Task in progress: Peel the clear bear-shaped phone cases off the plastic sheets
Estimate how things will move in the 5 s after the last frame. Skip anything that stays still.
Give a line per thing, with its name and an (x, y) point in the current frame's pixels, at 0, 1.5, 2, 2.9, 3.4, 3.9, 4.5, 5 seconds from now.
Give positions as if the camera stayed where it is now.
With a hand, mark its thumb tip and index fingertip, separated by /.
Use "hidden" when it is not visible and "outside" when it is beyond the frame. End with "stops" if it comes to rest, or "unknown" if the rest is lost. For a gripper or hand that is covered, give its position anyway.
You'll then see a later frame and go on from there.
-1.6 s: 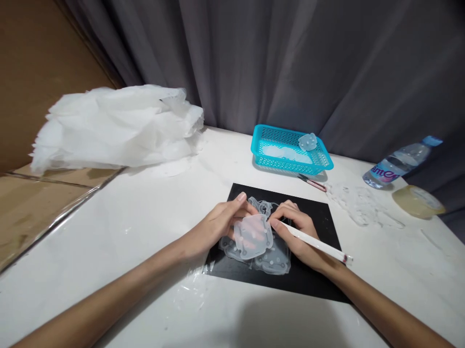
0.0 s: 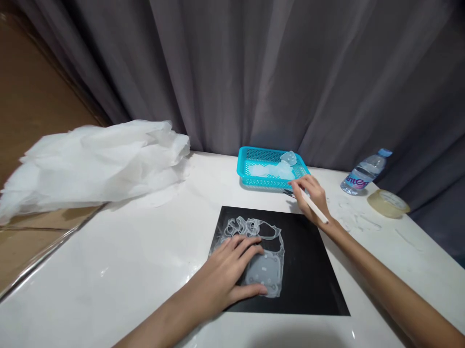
white pen-style craft knife: (312, 204) (325, 212) (311, 272) (307, 267) (306, 287) (301, 293) (301, 293) (301, 299)
clear bear-shaped case: (264, 274) (268, 254) (266, 249) (268, 246) (267, 246) (265, 245) (266, 243) (268, 248)
clear bear-shaped case: hidden hidden (232, 235) (236, 243) (235, 244) (234, 245) (238, 242) (238, 242)
stringy clear plastic sheet frame: (252, 235) (253, 225) (251, 226) (252, 225) (252, 224) (251, 224) (252, 225) (254, 226)
left hand: (268, 292)/(264, 255) (265, 267)/(261, 239) (259, 275)/(263, 257) (263, 283)/(267, 272) (266, 285)/(262, 283) (266, 284)/(258, 290) (271, 258)/(271, 275) (263, 265)/(263, 279)
right hand: (294, 185)/(288, 188) (311, 193)/(289, 212) (278, 266)/(276, 267) (275, 269)/(274, 269) (275, 272)/(268, 273) (275, 271)/(263, 260) (276, 262)/(268, 250) (274, 268)/(265, 260)

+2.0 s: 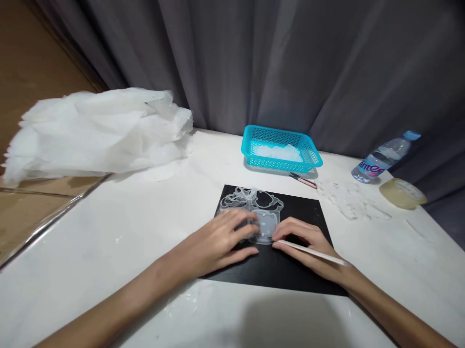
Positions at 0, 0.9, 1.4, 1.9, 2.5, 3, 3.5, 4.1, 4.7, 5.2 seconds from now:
white pen-style craft knife: (310, 252) (306, 248) (303, 266) (298, 271) (299, 271) (297, 277) (333, 213) (345, 256) (321, 283) (311, 275)
clear bear-shaped case: (265, 225) (265, 224) (264, 224) (264, 223) (265, 219) (265, 223) (294, 205) (267, 225) (268, 235) (253, 227)
clear bear-shaped case: (231, 212) (234, 219) (234, 220) (233, 222) (237, 219) stops
stringy clear plastic sheet frame: (251, 204) (252, 203) (252, 202) (251, 203) (252, 203) (254, 205) (270, 211) (266, 208) (266, 208) (267, 216)
left hand: (256, 251)/(262, 235) (260, 259)/(265, 249) (263, 261)/(259, 259) (263, 260)/(255, 265) (270, 236)/(268, 252) (261, 243)/(260, 255) (253, 246)/(240, 257) (272, 226)/(266, 228) (273, 238)/(275, 242) (258, 213)/(254, 224)
right hand: (276, 244)/(275, 245) (273, 247)/(272, 247) (273, 250)/(266, 251) (273, 249)/(261, 238) (275, 241)/(267, 229) (273, 246)/(264, 238) (306, 196)/(303, 202) (296, 226)/(283, 217) (282, 235)/(286, 241) (288, 232)/(286, 240)

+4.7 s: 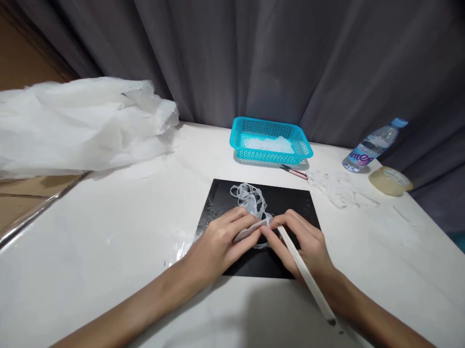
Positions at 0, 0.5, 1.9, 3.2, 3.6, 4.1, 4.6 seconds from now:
white pen-style craft knife: (305, 273) (298, 266) (295, 264) (291, 254) (293, 272) (303, 262) (291, 259)
clear bear-shaped case: (252, 229) (237, 222) (241, 238) (239, 235) (237, 245) (235, 240) (231, 238)
left hand: (259, 232)/(262, 236) (244, 207)/(241, 219) (252, 224)/(242, 231) (257, 224)/(249, 221) (255, 227)/(245, 233) (248, 220)/(246, 229) (243, 217)/(241, 226)
right hand: (268, 228)/(272, 234) (275, 225)/(274, 233) (265, 233)/(260, 239) (260, 229)/(260, 236) (261, 237)/(260, 244) (275, 230)/(269, 232) (267, 233)/(266, 228)

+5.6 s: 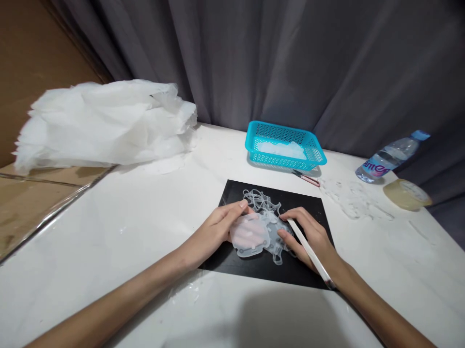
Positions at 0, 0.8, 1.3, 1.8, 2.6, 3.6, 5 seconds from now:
white pen-style craft knife: (310, 253) (325, 207) (303, 204) (302, 247) (301, 251) (308, 250) (307, 265)
clear bear-shaped case: (249, 235) (288, 179) hidden hidden hidden hidden hidden
clear bear-shaped case: (277, 235) (268, 229) (265, 227) (271, 237) (261, 248) (267, 222) (264, 225)
stringy clear plastic sheet frame: (266, 212) (266, 213) (263, 212) (262, 213) (264, 218) (267, 202) (264, 203)
left hand: (253, 201)/(255, 218) (261, 234)/(263, 218) (259, 236)/(259, 211) (255, 234)/(253, 232) (261, 247)/(258, 229) (261, 246)/(264, 238) (263, 262)/(262, 256)
right hand: (282, 229)/(282, 222) (299, 179)/(297, 185) (281, 180)/(279, 180) (278, 229)/(276, 216) (285, 222)/(284, 227) (276, 244)/(275, 240) (274, 251)/(267, 251)

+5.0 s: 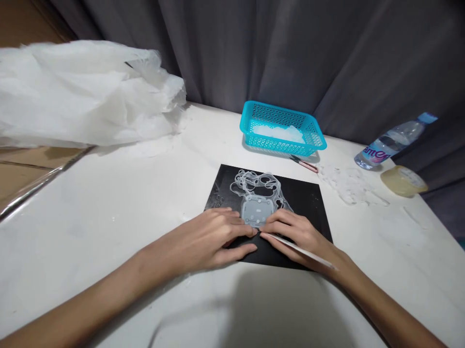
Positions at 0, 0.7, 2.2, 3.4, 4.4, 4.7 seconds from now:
white pen-style craft knife: (301, 250) (310, 257) (291, 258) (344, 203) (286, 254) (291, 259)
clear bear-shaped case: (257, 212) (260, 212) (258, 206) (302, 181) (249, 214) (246, 215)
stringy clear plastic sheet frame: (258, 189) (260, 189) (258, 188) (268, 196) (261, 205) (261, 205)
left hand: (256, 248)/(255, 242) (255, 245)/(256, 239) (258, 230)/(243, 245) (240, 228)/(228, 230) (261, 216)/(246, 226) (260, 216)/(249, 224)
right hand: (267, 238)/(260, 237) (275, 234)/(273, 244) (266, 229)/(261, 217) (317, 180)/(314, 183) (265, 223)/(268, 219) (272, 221)/(268, 222)

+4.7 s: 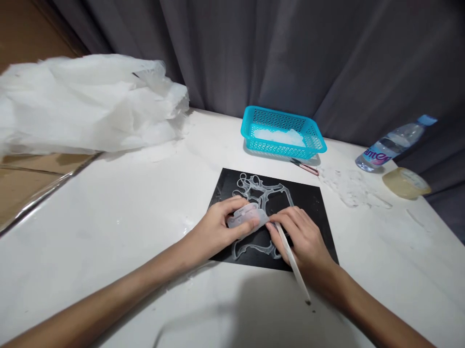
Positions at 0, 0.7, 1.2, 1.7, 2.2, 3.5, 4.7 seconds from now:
white pen-style craft knife: (292, 261) (300, 269) (301, 271) (299, 268) (299, 280) (321, 252) (307, 248)
clear bear-shaped case: (247, 217) (247, 228) (246, 230) (243, 216) (247, 213) (253, 217) (248, 229)
left hand: (261, 218)/(250, 226) (266, 224)/(264, 230) (262, 223)/(268, 227) (255, 200)/(250, 214) (262, 212)/(254, 206) (270, 222)/(257, 221) (268, 224)/(259, 229)
right hand: (273, 223)/(269, 224) (272, 227)/(269, 232) (273, 228)/(271, 232) (272, 224)/(271, 229) (266, 235)/(270, 233) (275, 223)/(277, 231) (271, 230)/(263, 224)

